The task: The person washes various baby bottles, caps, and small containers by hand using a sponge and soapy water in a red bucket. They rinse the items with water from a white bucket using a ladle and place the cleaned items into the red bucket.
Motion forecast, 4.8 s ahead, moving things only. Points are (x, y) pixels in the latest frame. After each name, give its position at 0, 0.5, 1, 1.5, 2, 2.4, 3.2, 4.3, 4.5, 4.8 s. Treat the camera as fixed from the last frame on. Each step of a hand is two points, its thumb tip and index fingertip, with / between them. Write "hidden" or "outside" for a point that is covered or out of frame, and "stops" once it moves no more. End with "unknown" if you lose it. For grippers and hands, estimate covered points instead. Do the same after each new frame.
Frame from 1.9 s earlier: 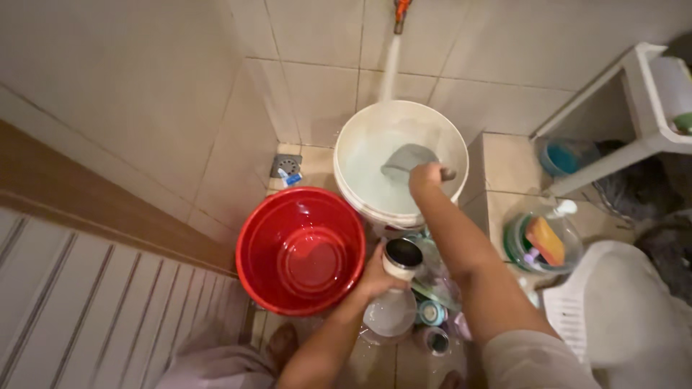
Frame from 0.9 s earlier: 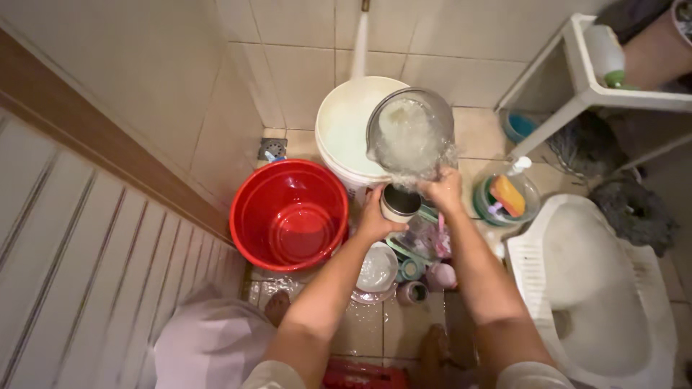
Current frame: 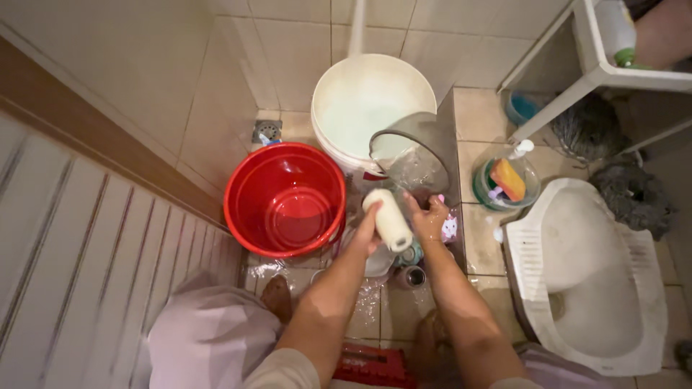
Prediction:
translucent gray water ladle: (413, 157) (424, 138) (413, 96) (418, 94) (388, 94) (376, 110) (372, 118) (432, 154) (424, 159) (415, 174)
white thermos bottle: (388, 219) (384, 203) (306, 192) (319, 207) (319, 207) (312, 196) (293, 198) (305, 205) stops
teal flip-top bottle cap: (411, 255) (411, 255) (411, 255) (411, 255) (411, 255) (411, 255) (411, 255) (411, 255) (411, 255) (397, 246)
left hand: (380, 203)/(387, 207) (368, 182)/(388, 188) (321, 197)/(290, 171) (326, 221)/(306, 194) (325, 205)/(303, 186) (296, 179)/(309, 183) (298, 180)/(282, 190) (405, 240)/(399, 236) (402, 228)/(404, 222) (382, 206)/(383, 202)
right hand: (407, 195)/(417, 204) (409, 180)/(419, 182) (398, 147)/(405, 145) (411, 147)/(414, 141) (413, 128)/(417, 118) (384, 131)/(387, 133) (399, 148)/(404, 147) (416, 203)/(424, 205) (408, 205)/(413, 206) (408, 214)/(418, 222)

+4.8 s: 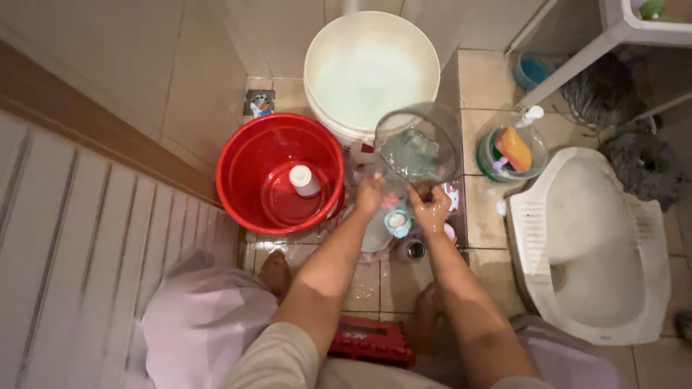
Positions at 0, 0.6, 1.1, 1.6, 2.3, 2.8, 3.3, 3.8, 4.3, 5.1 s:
translucent gray water ladle: (417, 148) (426, 58) (374, 93) (392, 80) (420, 120) (429, 126) (428, 124) (388, 83) (405, 66) (412, 143)
teal flip-top bottle cap: (397, 221) (381, 202) (381, 205) (390, 204) (404, 217) (393, 218) (388, 210) (393, 214) (391, 200) (391, 207)
left hand: (381, 181)/(383, 177) (386, 167)/(389, 172) (377, 167)/(384, 175) (359, 158)/(382, 172) (393, 179)/(403, 184) (405, 190)/(405, 196) (392, 173)/(393, 173) (380, 186)/(393, 193) (373, 172)/(391, 179) (375, 177)/(401, 196)
right hand: (409, 190)/(419, 198) (426, 120)/(436, 116) (390, 113)/(396, 107) (416, 134)/(422, 132) (410, 177)/(417, 179) (415, 176)/(424, 182) (421, 173)/(432, 181) (401, 106)/(406, 103) (441, 99)/(443, 109) (400, 186)/(416, 193)

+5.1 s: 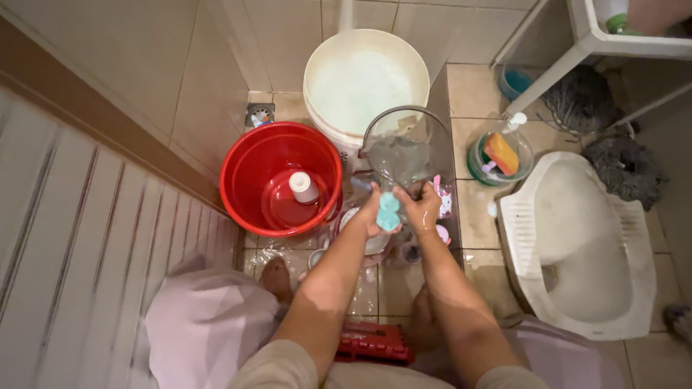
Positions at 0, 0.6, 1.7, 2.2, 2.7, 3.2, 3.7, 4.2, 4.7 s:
translucent gray water ladle: (407, 148) (394, 153) (408, 86) (400, 155) (435, 116) (442, 110) (410, 86) (380, 93) (389, 68)
teal flip-top bottle cap: (388, 212) (381, 193) (398, 200) (391, 202) (399, 208) (334, 168) (315, 211) (305, 206) (305, 206)
left hand: (373, 183)/(398, 200) (365, 173)/(388, 183) (403, 189)/(393, 171) (377, 179)/(399, 186) (413, 200)/(398, 179) (329, 161)/(325, 146) (306, 184)/(298, 183) (368, 218)/(368, 212) (365, 216)/(370, 207)
right hand: (396, 189)/(412, 196) (405, 188)/(422, 195) (413, 136)/(429, 143) (395, 191)/(409, 194) (421, 160)/(432, 167) (422, 157)/(433, 164) (409, 136)/(413, 137) (395, 112)/(400, 109) (419, 107)/(420, 118)

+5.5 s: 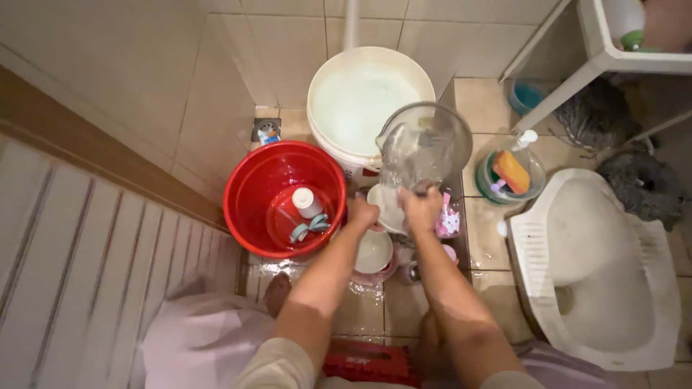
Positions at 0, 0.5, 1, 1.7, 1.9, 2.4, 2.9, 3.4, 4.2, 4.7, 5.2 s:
translucent gray water ladle: (425, 146) (438, 153) (416, 119) (395, 99) (395, 97) (392, 99) (393, 97) (445, 119) (429, 159) (451, 164) (433, 147)
small white bowl: (387, 207) (392, 210) (392, 208) (260, 183) (257, 188) (279, 193) (265, 209) stops
pink bowl with white inside: (373, 252) (373, 252) (373, 252) (373, 252) (373, 252) (373, 252) (373, 252) (373, 244) (389, 234) (405, 214) (399, 206)
left hand: (374, 210)/(369, 203) (382, 220)/(397, 223) (369, 214)/(377, 188) (256, 195)/(235, 187) (268, 202)/(246, 190) (274, 195)/(266, 199) (276, 192)/(262, 193) (356, 237)/(349, 236) (377, 224)/(367, 210) (394, 225)/(408, 224) (378, 199)/(374, 190)
right hand: (404, 190)/(415, 190) (420, 194)/(428, 201) (422, 168)/(433, 163) (406, 140)/(414, 138) (408, 136)/(416, 135) (405, 127)/(412, 124) (416, 123)/(417, 132) (462, 164)/(458, 169) (405, 201)/(413, 203) (430, 204)/(438, 203) (430, 188)/(441, 183)

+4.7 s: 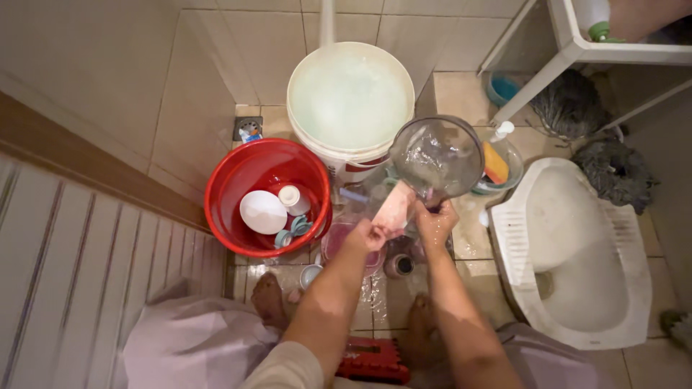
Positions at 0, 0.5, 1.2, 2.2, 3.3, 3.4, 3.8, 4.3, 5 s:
translucent gray water ladle: (437, 158) (418, 142) (371, 101) (417, 90) (412, 44) (411, 37) (411, 38) (431, 87) (437, 158)
pink bowl with white inside: (394, 210) (388, 202) (315, 182) (275, 207) hidden hidden hidden (272, 208) (272, 208)
clear baby bottle: (391, 212) (391, 212) (391, 212) (391, 212) (391, 212) (391, 212) (391, 212) (391, 212) (388, 180)
left hand: (383, 221)/(397, 220) (367, 195)/(362, 187) (290, 183)/(284, 175) (270, 199)/(259, 202) outside outside outside (369, 118)/(372, 119) (393, 192)/(388, 180)
right hand: (418, 199)/(425, 197) (417, 183)/(427, 178) (383, 130)/(389, 125) (433, 133)/(429, 143) (415, 90)/(415, 96) (416, 85)/(416, 92) (417, 87)/(418, 93) (430, 139)/(432, 142) (466, 198)/(470, 197)

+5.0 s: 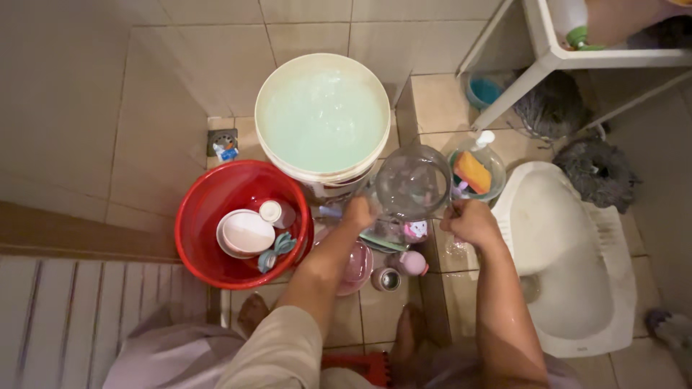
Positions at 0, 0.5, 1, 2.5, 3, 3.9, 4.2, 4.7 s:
translucent gray water ladle: (413, 184) (419, 176) (401, 199) (425, 173) (429, 167) (437, 168) (411, 148) (351, 126)
clear baby bottle: (368, 200) (361, 207) (349, 231) (322, 253) (322, 253) (322, 253) (322, 253) hidden
clear baby bottle: (376, 227) (376, 227) (376, 227) (384, 229) (356, 252) (349, 254) stops
pink cartoon bottle: (416, 229) (416, 229) (416, 229) (416, 229) (416, 229) (408, 219) (384, 210) (335, 233)
left hand: (373, 212)/(368, 199) (368, 213)/(362, 192) (336, 210)/(351, 210) (378, 227)/(381, 217) (348, 238)/(348, 234) (413, 231)/(395, 204) (383, 214)/(373, 199) (330, 227)/(336, 222)
right hand: (445, 224)/(449, 223) (447, 226)/(454, 225) (430, 254)/(433, 250) (446, 224)/(450, 221) (450, 214)/(453, 213) (475, 207)/(474, 196) (453, 189)/(454, 179) (369, 144)/(369, 143)

